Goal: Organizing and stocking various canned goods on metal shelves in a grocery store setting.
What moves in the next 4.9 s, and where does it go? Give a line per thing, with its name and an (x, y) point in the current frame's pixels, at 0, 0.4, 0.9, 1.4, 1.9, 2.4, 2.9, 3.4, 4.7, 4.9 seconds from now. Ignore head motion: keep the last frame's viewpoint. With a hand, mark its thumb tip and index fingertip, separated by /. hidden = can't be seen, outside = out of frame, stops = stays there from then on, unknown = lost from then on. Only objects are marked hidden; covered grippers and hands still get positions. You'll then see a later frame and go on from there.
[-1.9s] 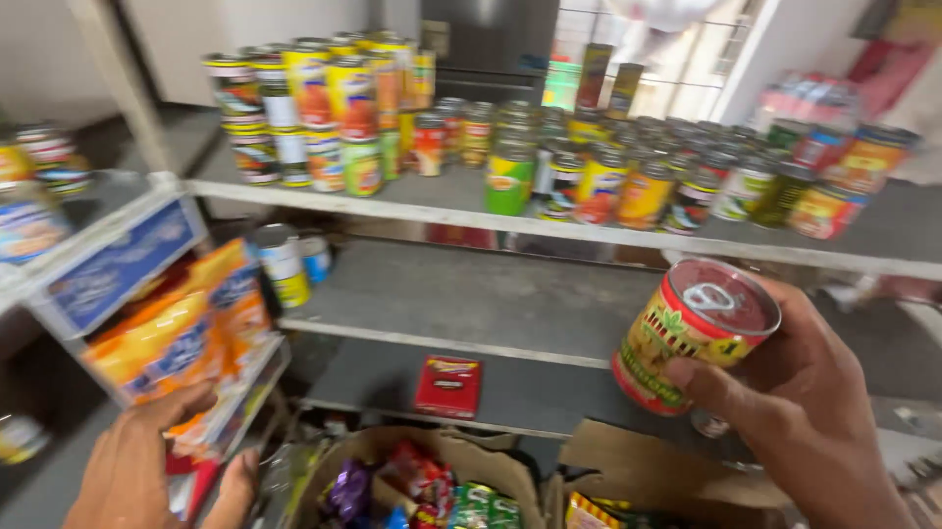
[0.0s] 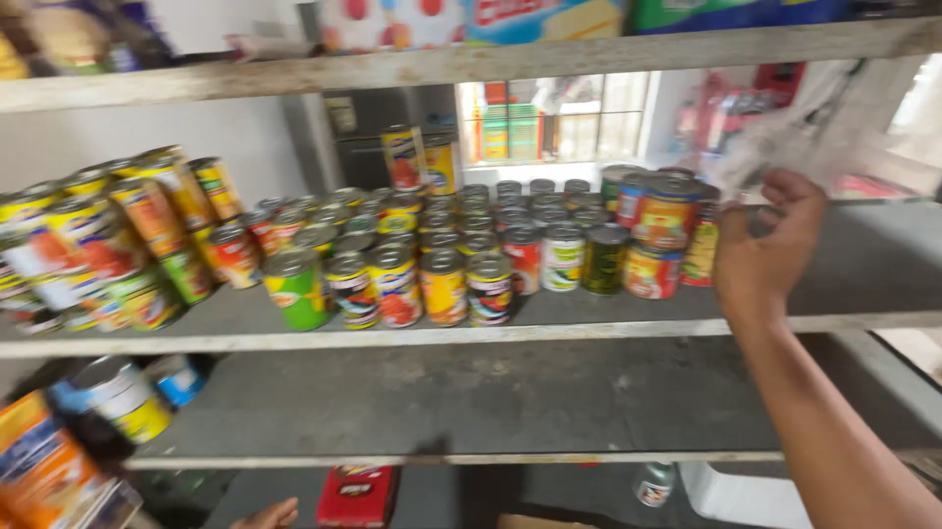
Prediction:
left hand: outside/(300, 491) outside unknown
right hand: (725, 203)/(761, 179) (266, 305)/(269, 247) outside unknown

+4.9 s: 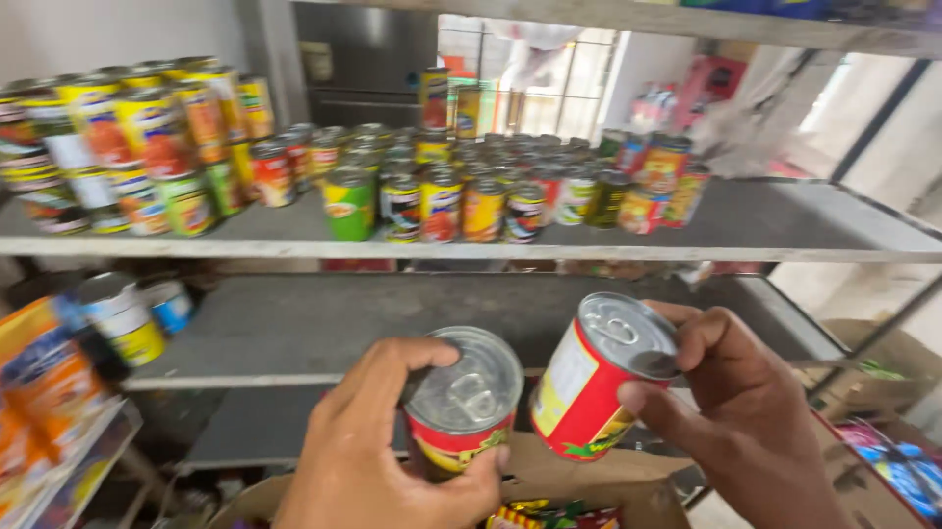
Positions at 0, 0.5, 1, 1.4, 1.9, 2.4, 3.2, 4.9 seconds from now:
red Jolly corn can: (462, 404) (710, 291) (728, 273) (747, 257) (794, 202) (747, 183) (720, 183) hidden
red Jolly corn can: (601, 378) (800, 220) (721, 174) (700, 160) (765, 133) (765, 133) hidden hidden
left hand: (488, 448)/(444, 355) (754, 314)/(712, 250) (764, 285)/(730, 236) (786, 268)/(751, 221) (829, 206)/(795, 165) (781, 182)/(752, 146) (727, 163)/(719, 160) outside
right hand: (629, 397)/(682, 369) (798, 218)/(837, 213) (701, 167)/(725, 165) (679, 155)/(701, 152) (781, 160)/(781, 141) (745, 208)/(755, 176) (709, 191)/(741, 169) outside

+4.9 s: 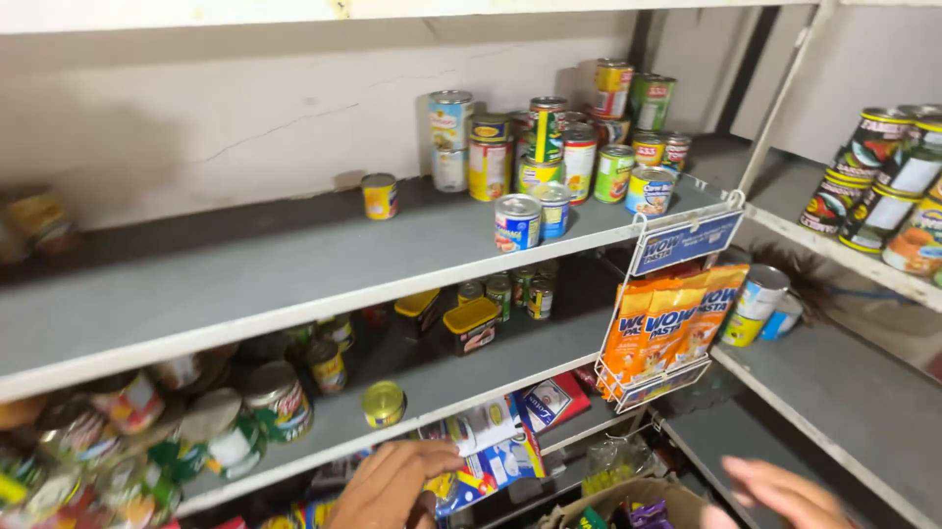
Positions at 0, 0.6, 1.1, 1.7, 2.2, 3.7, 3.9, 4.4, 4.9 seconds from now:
dark green can with yellow stripe: (546, 129) (546, 129) (544, 126) (543, 124) (582, 123) outside outside outside outside
blue Vienna sausage can: (551, 210) (551, 210) (559, 201) (552, 205) (487, 204) hidden hidden hidden (463, 192)
left hand: (422, 510)/(455, 466) (471, 323)/(478, 281) (574, 224)/(540, 176) (550, 230)/(542, 189) (487, 222)/(483, 186) unknown
right hand: (692, 494)/(738, 473) (597, 272)/(618, 237) (541, 130)/(568, 94) (531, 139)/(550, 104) (566, 129)/(596, 100) outside outside outside (724, 183)/(740, 173)

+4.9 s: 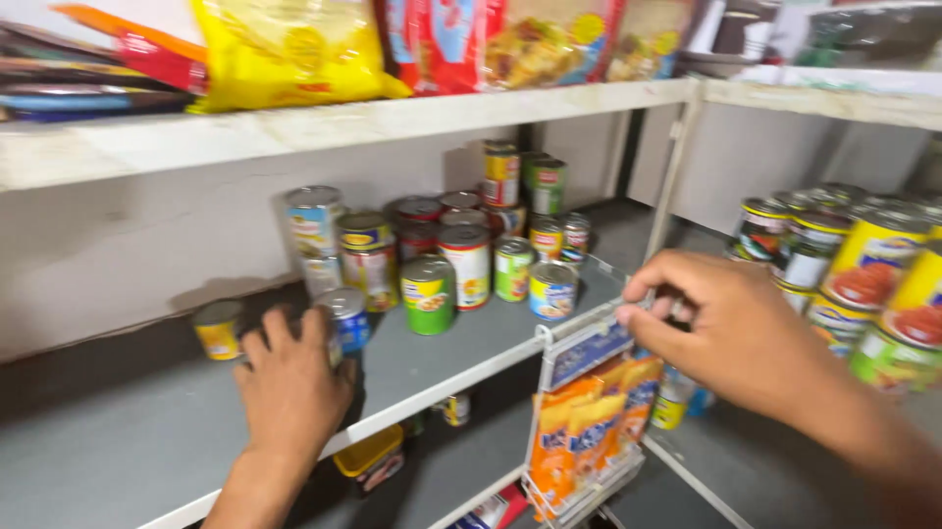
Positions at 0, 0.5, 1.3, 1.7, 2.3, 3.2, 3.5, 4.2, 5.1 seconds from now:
green and yellow giniling can: (428, 295) (428, 295) (427, 293) (418, 296) (407, 288) hidden hidden hidden hidden
left hand: (349, 367)/(318, 316) (335, 344)/(328, 279) (439, 293)/(409, 268) (429, 294)/(402, 267) (415, 291)/(393, 250) unknown
right hand: (619, 318)/(635, 300) (470, 261)/(461, 221) (457, 258)/(462, 237) (450, 259)/(458, 239) (473, 262)/(492, 237) unknown

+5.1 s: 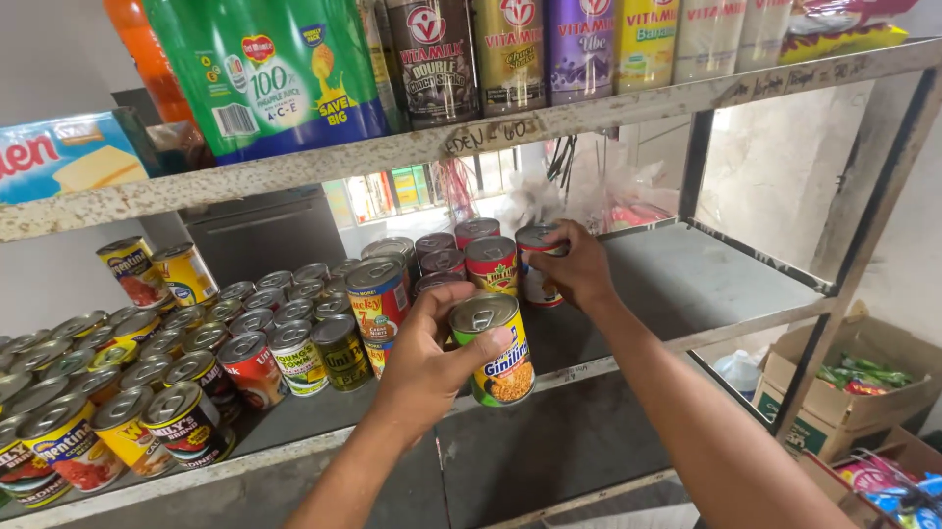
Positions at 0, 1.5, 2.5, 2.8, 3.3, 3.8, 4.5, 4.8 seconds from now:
green and yellow giniling can: (493, 351) (518, 331) (545, 281) (545, 281) (547, 279) (549, 279) hidden hidden
tall red and white can: (542, 266) (526, 239) (529, 220) (529, 220) (529, 220) hidden hidden hidden
left hand: (503, 334)/(476, 289) (531, 319)/(504, 280) (558, 279)/(542, 244) (560, 278)/(542, 244) (556, 273)/(542, 241) (548, 263)/(538, 240) outside unknown
right hand: (530, 258)/(550, 235) (532, 263)/(538, 210) (585, 236)/(581, 227) (582, 239)/(574, 234) (580, 245)/(576, 241) (584, 241)/(578, 241) outside outside

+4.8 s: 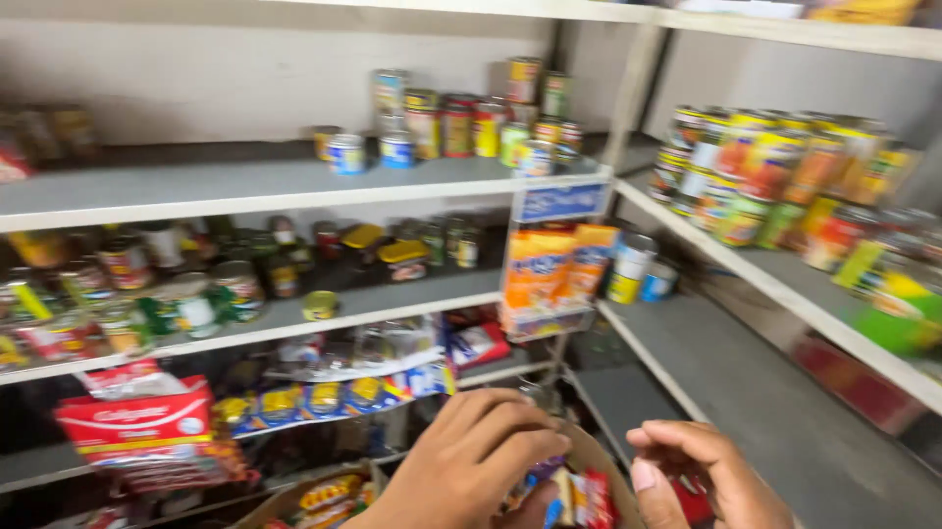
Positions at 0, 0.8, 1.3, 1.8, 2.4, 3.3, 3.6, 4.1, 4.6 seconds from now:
blue Vienna sausage can: (347, 154) (318, 135) (317, 134) (314, 140) (322, 143) (364, 141) (511, 203) outside hidden
blue Vienna sausage can: (396, 150) (344, 123) (358, 139) (351, 141) (345, 137) (399, 134) (570, 195) hidden hidden
left hand: (548, 483)/(560, 444) (339, 160)/(326, 130) (343, 157)/(327, 134) (343, 159)/(329, 140) (347, 166)/(327, 134) (380, 174)/(384, 134) (504, 246)/(532, 198) outside unknown
right hand: (643, 460)/(657, 430) (373, 153)/(377, 128) (379, 149)/(399, 141) (374, 156)/(390, 145) (364, 160)/(375, 143) (423, 169)/(449, 144) (578, 259)/(622, 218) outside unknown

